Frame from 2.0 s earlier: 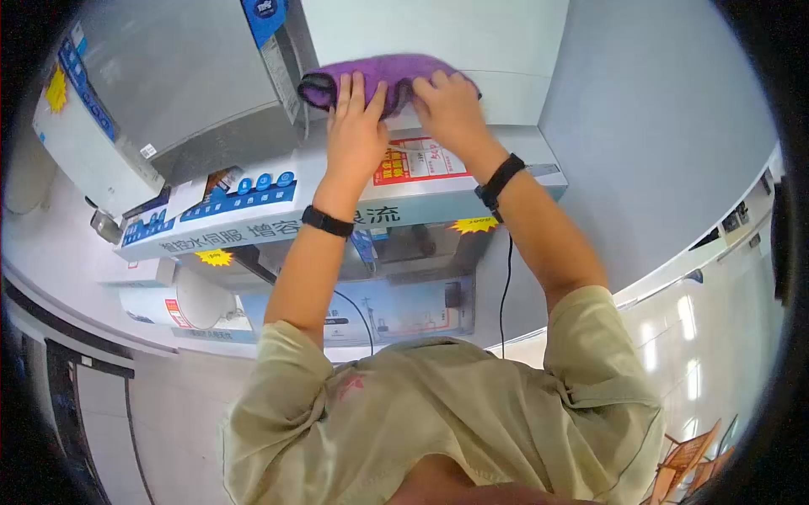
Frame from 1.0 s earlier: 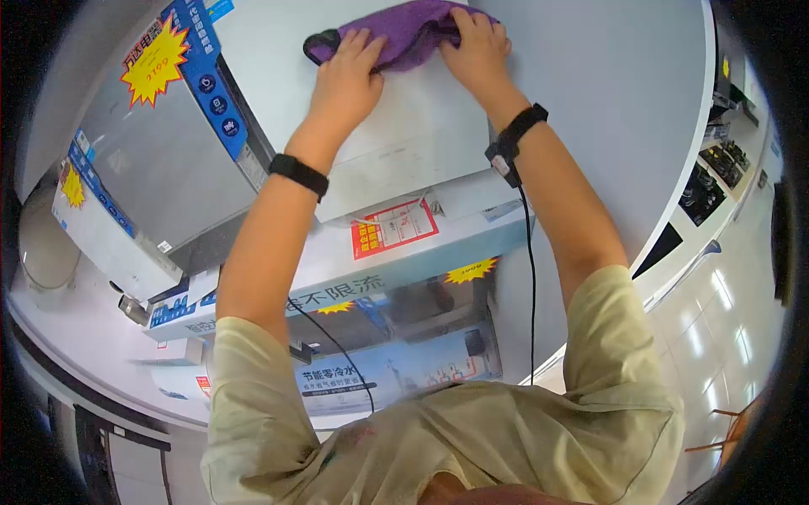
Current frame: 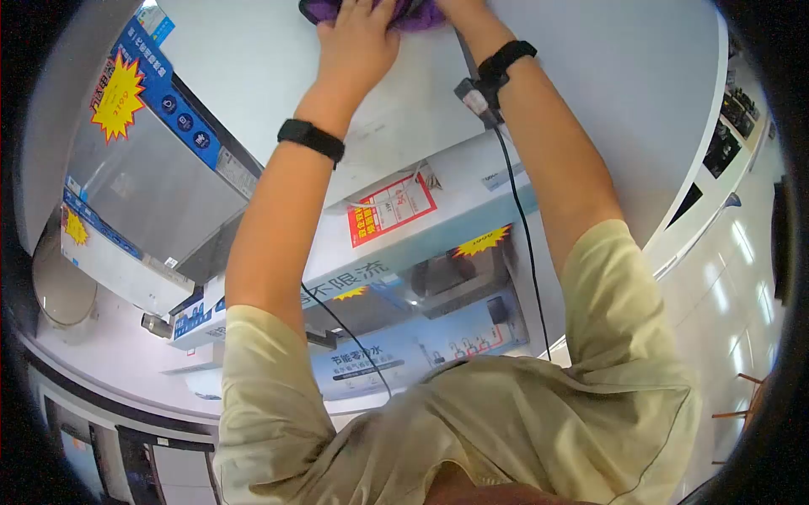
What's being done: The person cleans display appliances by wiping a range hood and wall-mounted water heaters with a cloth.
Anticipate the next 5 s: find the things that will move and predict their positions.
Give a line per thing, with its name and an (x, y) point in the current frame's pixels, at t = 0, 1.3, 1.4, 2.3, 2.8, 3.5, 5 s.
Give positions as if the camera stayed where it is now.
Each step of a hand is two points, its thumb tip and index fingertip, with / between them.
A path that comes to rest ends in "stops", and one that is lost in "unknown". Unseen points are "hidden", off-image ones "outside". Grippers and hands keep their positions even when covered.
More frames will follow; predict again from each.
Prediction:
purple cleaning cloth: (386, 10) (377, 128) (342, 119) (275, 145) (286, 161) (322, 183) (419, 320)
left hand: (391, 28)/outside (349, 176)/(362, 145) (323, 166)/(330, 133) (260, 156)/(249, 148) (277, 173)/(269, 168) (321, 196)/(285, 192) (393, 335)/(391, 318)
right hand: outside (389, 117)/(419, 90) (355, 107)/(388, 77) (280, 155)/(290, 129) (293, 171)/(298, 155) (347, 180)/(349, 165) (425, 309)/(411, 296)

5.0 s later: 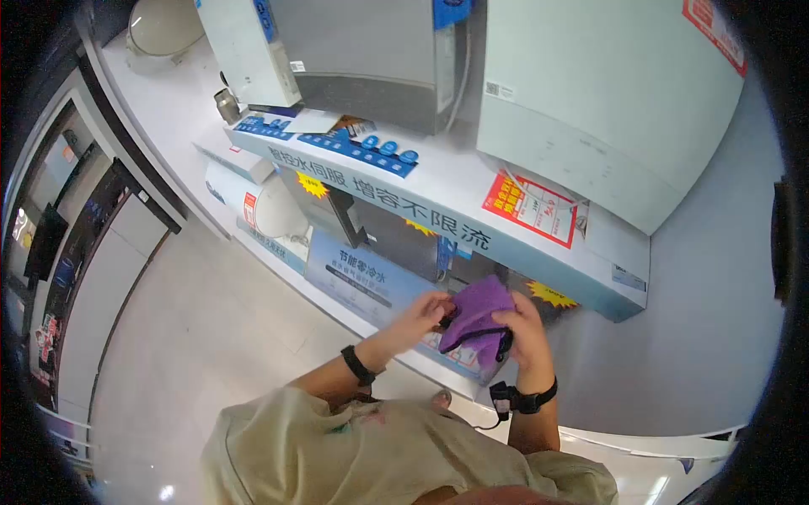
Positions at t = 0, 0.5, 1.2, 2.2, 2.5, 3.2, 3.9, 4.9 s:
purple cleaning cloth: (478, 318) (334, 338) (248, 280) outside outside outside outside (359, 48)
left hand: (447, 309)/(452, 291) (313, 319)/(336, 320) (220, 245)/(236, 233) outside outside outside outside (333, 62)/(347, 49)
right hand: (496, 319)/(492, 295) (346, 339)/(353, 326) (263, 299)/(279, 292) outside outside outside outside (383, 61)/(372, 46)

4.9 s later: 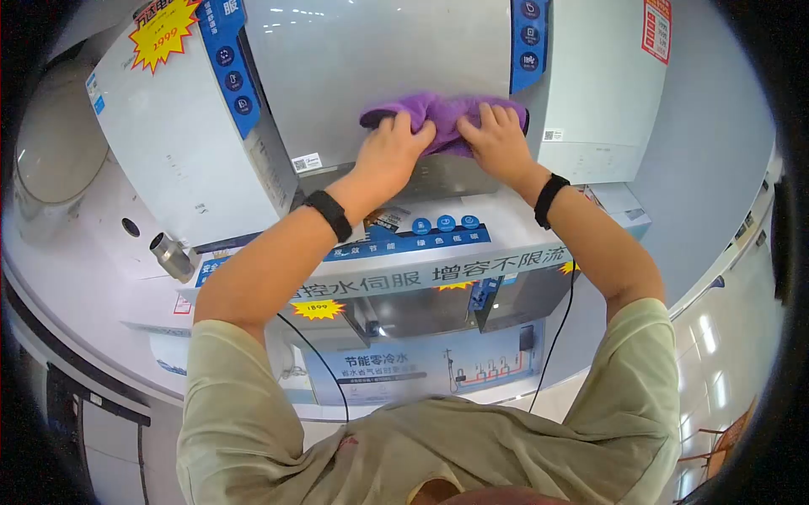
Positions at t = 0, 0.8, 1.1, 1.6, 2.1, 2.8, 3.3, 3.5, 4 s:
purple cleaning cloth: (445, 120) (366, 100) (345, 79) (319, 41) (331, 124) (319, 160) (307, 165) (298, 151) (307, 179)
left hand: (411, 142)/(429, 122) (332, 118)/(342, 94) (315, 97)/(317, 71) (291, 48)/(286, 25) (312, 148)/(306, 127) (300, 170)/(295, 163) (292, 167)/(277, 156) (274, 146)/(274, 137) (286, 174)/(293, 168)
right hand: (474, 131)/(461, 115) (399, 114)/(384, 102) (394, 76)/(379, 64) (345, 16)/outside (368, 122)/(350, 113) (356, 163)/(339, 148) (336, 187)/(328, 163) (316, 171)/(301, 148) (320, 197)/(305, 177)

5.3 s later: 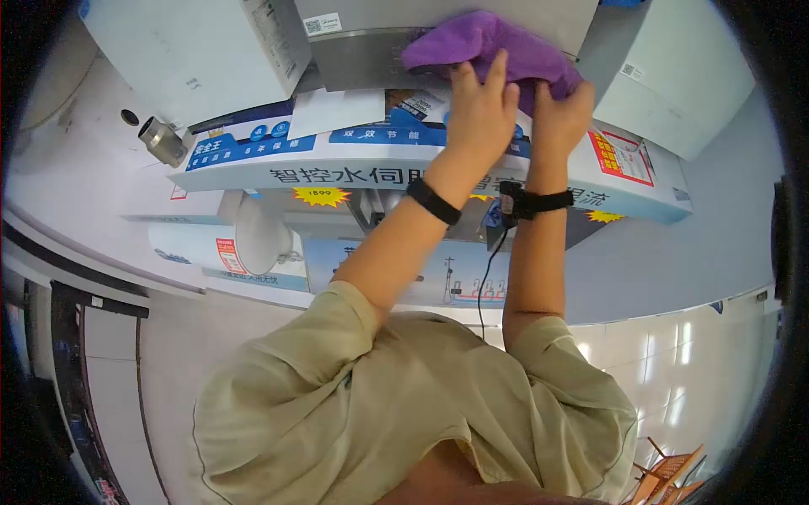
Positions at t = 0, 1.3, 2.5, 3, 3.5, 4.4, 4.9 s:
purple cleaning cloth: (493, 53) (439, 60) (392, 19) outside (491, 27) (448, 57) (513, 64)
left hand: (516, 90)/(503, 53) (438, 93)/(427, 67) (379, 47)/(366, 22) outside (490, 82)/(486, 50) (465, 87)/(444, 54) (526, 104)/(528, 76)
right hand: (539, 81)/(567, 79) (451, 77)/(479, 66) (388, 42)/(411, 23) outside (507, 52)/(520, 42) (464, 78)/(475, 70) (529, 92)/(535, 74)

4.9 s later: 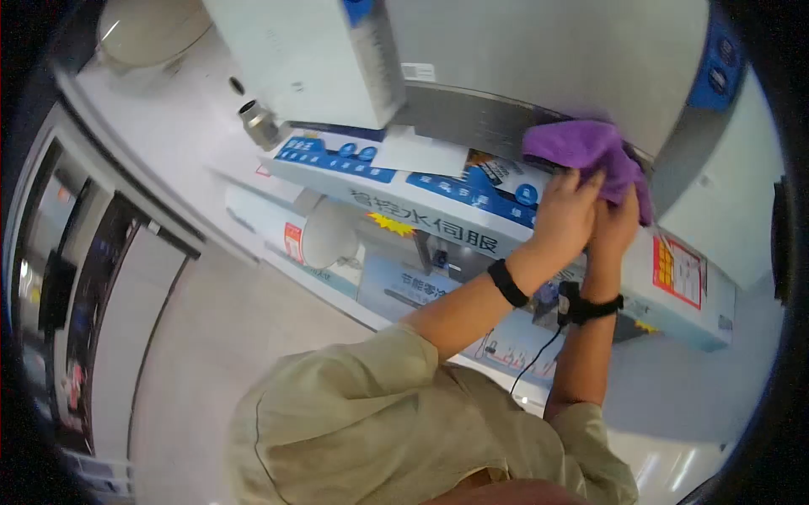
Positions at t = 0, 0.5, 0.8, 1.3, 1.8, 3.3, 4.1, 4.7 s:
purple cleaning cloth: (590, 155) (502, 232) (328, 305) (236, 306) (163, 206) outside (229, 10) (258, 68)
left hand: (591, 201)/(600, 172) (430, 254)/(452, 201) (327, 308)/(340, 284) (234, 298)/(250, 286) (158, 179)/(165, 170) outside (226, 10)/(213, 0) (251, 70)/(246, 54)
right hand: (599, 187)/(611, 170) (505, 259)/(521, 228) (318, 329)/(321, 301) (237, 317)/(237, 298) (149, 231)/(168, 202) outside (238, 4)/outside (270, 82)/(262, 77)

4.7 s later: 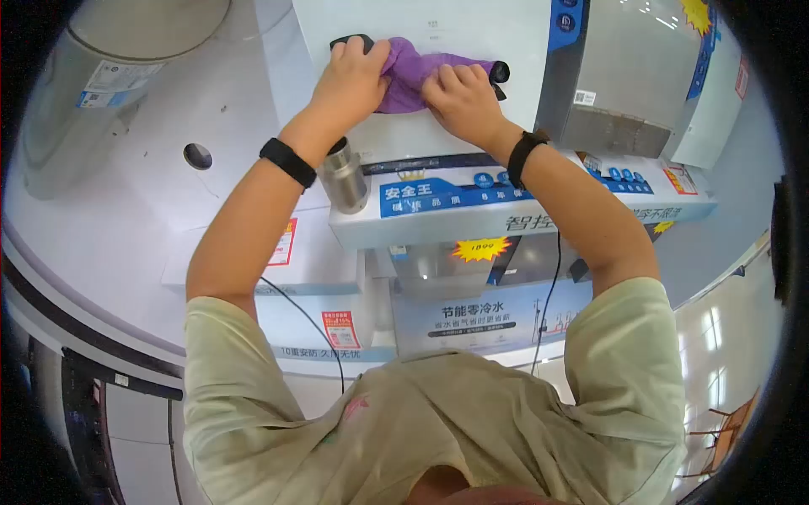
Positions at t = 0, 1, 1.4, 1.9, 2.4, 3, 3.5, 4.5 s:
purple cleaning cloth: (415, 73) (478, 112) outside (476, 2) outside (468, 35) (491, 45) (514, 86)
left hand: (382, 78)/(387, 48) (441, 151)/(432, 133) (452, 95)/(444, 70) (423, 220)/(428, 204) (460, 20)/outside (434, 67)/(460, 47) (457, 47)/(477, 24) (492, 111)/(509, 90)
right hand: (437, 96)/(430, 86) (497, 106)/(488, 89) outside (474, 8)/outside outside (512, 58)/(514, 26) (523, 42)/(531, 20) (527, 77)/(555, 66)

